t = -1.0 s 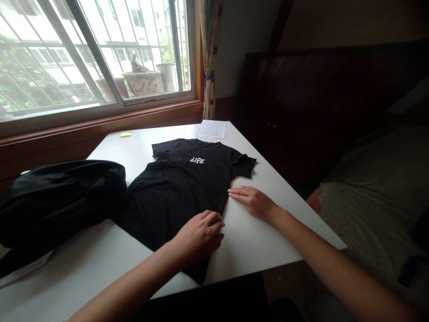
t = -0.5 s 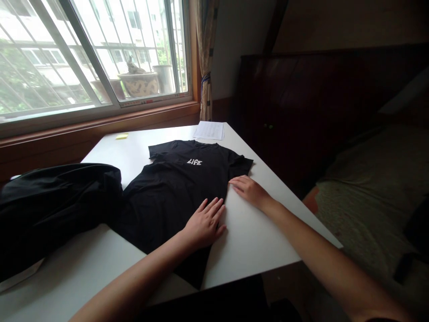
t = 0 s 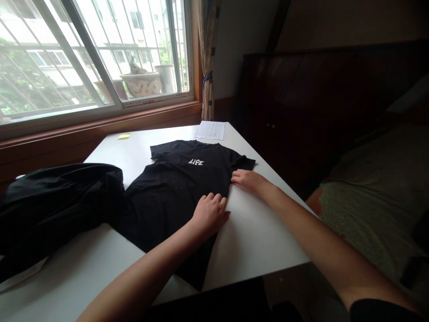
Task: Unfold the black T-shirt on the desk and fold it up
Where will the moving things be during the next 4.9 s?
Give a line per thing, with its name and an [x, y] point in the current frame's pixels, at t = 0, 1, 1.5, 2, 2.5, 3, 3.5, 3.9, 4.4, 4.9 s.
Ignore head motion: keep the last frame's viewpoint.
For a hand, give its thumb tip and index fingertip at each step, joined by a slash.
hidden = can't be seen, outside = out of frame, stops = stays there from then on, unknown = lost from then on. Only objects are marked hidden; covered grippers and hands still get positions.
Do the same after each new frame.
left hand: [229, 214]/[223, 208] [220, 205]/[221, 205] [224, 213]/[223, 210] [225, 217]/[224, 218] [236, 209]/[234, 193] [237, 215]/[237, 197] [237, 221]/[238, 201] [237, 233]/[237, 209] [231, 251]/[233, 222] [217, 254]/[217, 242]
right hand: [234, 182]/[234, 184] [237, 184]/[235, 187] [241, 186]/[236, 185] [241, 185]/[237, 187] [245, 191]/[237, 186] [249, 179]/[245, 177] [257, 181]/[248, 180] [263, 186]/[252, 182] [234, 178]/[231, 168] [243, 184]/[242, 184]

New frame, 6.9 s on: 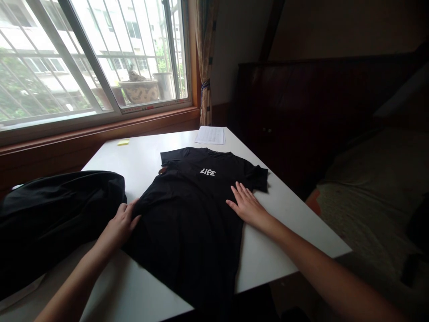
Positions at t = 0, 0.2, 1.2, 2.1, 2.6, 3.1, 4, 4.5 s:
black T-shirt with white LIFE print: [196, 204] [195, 206] [199, 213] [200, 211] [197, 213] [186, 215] [190, 209] [191, 205]
left hand: [139, 214]/[139, 201] [129, 230]/[129, 214] [162, 188]/[163, 183] [162, 179]/[159, 172] [144, 183]/[146, 182] [132, 184]/[135, 180] [165, 185]/[163, 176] [156, 189]/[153, 178]
right hand: [227, 202]/[232, 187] [228, 204]/[231, 188] [238, 189]/[240, 177] [226, 190]/[232, 178] [223, 191]/[228, 178] [212, 188]/[213, 176] [230, 173]/[230, 166] [227, 168]/[228, 161]

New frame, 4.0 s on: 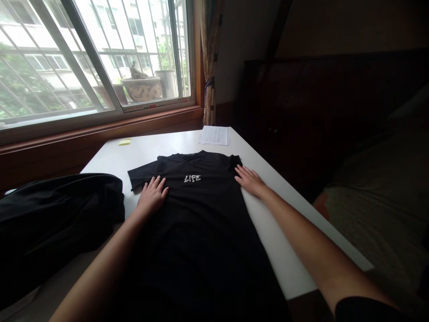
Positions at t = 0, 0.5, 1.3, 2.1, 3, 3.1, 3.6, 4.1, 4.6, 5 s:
left hand: [167, 189]/[165, 179] [158, 192]/[154, 181] [140, 247]/[142, 229] [144, 205]/[140, 196] [148, 196]/[152, 186] [157, 192]/[158, 183] [165, 192]/[158, 182] [164, 195]/[164, 185] [205, 240]/[209, 230] [207, 235]/[204, 237]
right hand: [236, 177]/[235, 168] [232, 171]/[233, 163] [235, 180]/[233, 170] [237, 181]/[233, 174] [238, 178]/[235, 170] [238, 176]/[234, 167] [219, 202]/[217, 188] [235, 195]/[228, 193] [233, 182]/[235, 186] [231, 185]/[234, 186]

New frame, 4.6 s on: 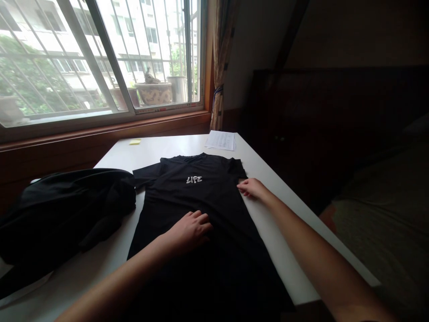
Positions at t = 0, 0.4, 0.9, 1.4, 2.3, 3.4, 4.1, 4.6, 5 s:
black T-shirt with white LIFE print: [196, 213] [196, 214] [196, 215] [199, 215] [200, 213] [204, 213] stops
left hand: [208, 241]/[212, 231] [210, 236]/[207, 238] [211, 243]/[208, 244] [215, 245]/[212, 247] [211, 236]/[209, 237] [199, 239]/[205, 223] [173, 298]/[176, 299] [166, 309]/[169, 312] [167, 317]/[168, 321]
right hand: [237, 187]/[240, 191] [235, 190]/[238, 190] [241, 188]/[242, 190] [244, 186]/[243, 185] [239, 185]/[241, 186] [239, 184]/[237, 177] [233, 191]/[238, 181] [237, 189]/[240, 179] [246, 184]/[243, 176]

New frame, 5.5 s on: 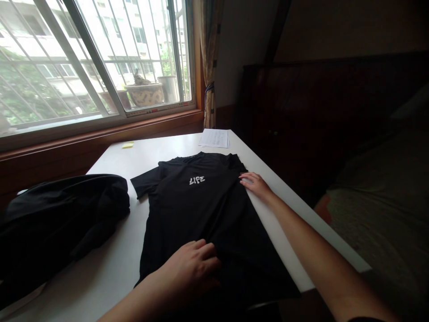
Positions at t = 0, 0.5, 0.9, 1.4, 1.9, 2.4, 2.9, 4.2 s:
left hand: [216, 288]/[220, 269] [262, 286]/[253, 282] [264, 304]/[265, 299] [185, 212]/[183, 197] [177, 216]/[176, 200] [175, 217]/[175, 202] [173, 217]/[174, 202] unknown
right hand: [242, 181]/[239, 178] [243, 181]/[239, 179] [244, 181]/[239, 179] [232, 194]/[233, 182] [230, 203]/[228, 189] [230, 204]/[228, 190] [226, 189]/[230, 179] [229, 184]/[229, 176]

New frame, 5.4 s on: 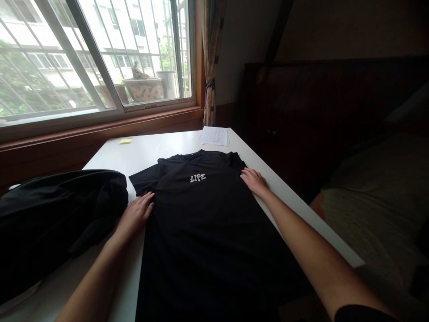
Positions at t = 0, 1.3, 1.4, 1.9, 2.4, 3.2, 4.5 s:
left hand: [152, 205]/[154, 195] [172, 209]/[176, 202] [195, 230]/[200, 220] [230, 286]/[225, 285] [230, 281]/[233, 277] [190, 229]/[192, 210] [180, 225]/[183, 215]
right hand: [242, 175]/[241, 171] [242, 171]/[240, 171] [242, 170]/[240, 172] [242, 169]/[239, 170] [242, 168]/[240, 165] [242, 189]/[244, 177] [274, 207]/[267, 201]

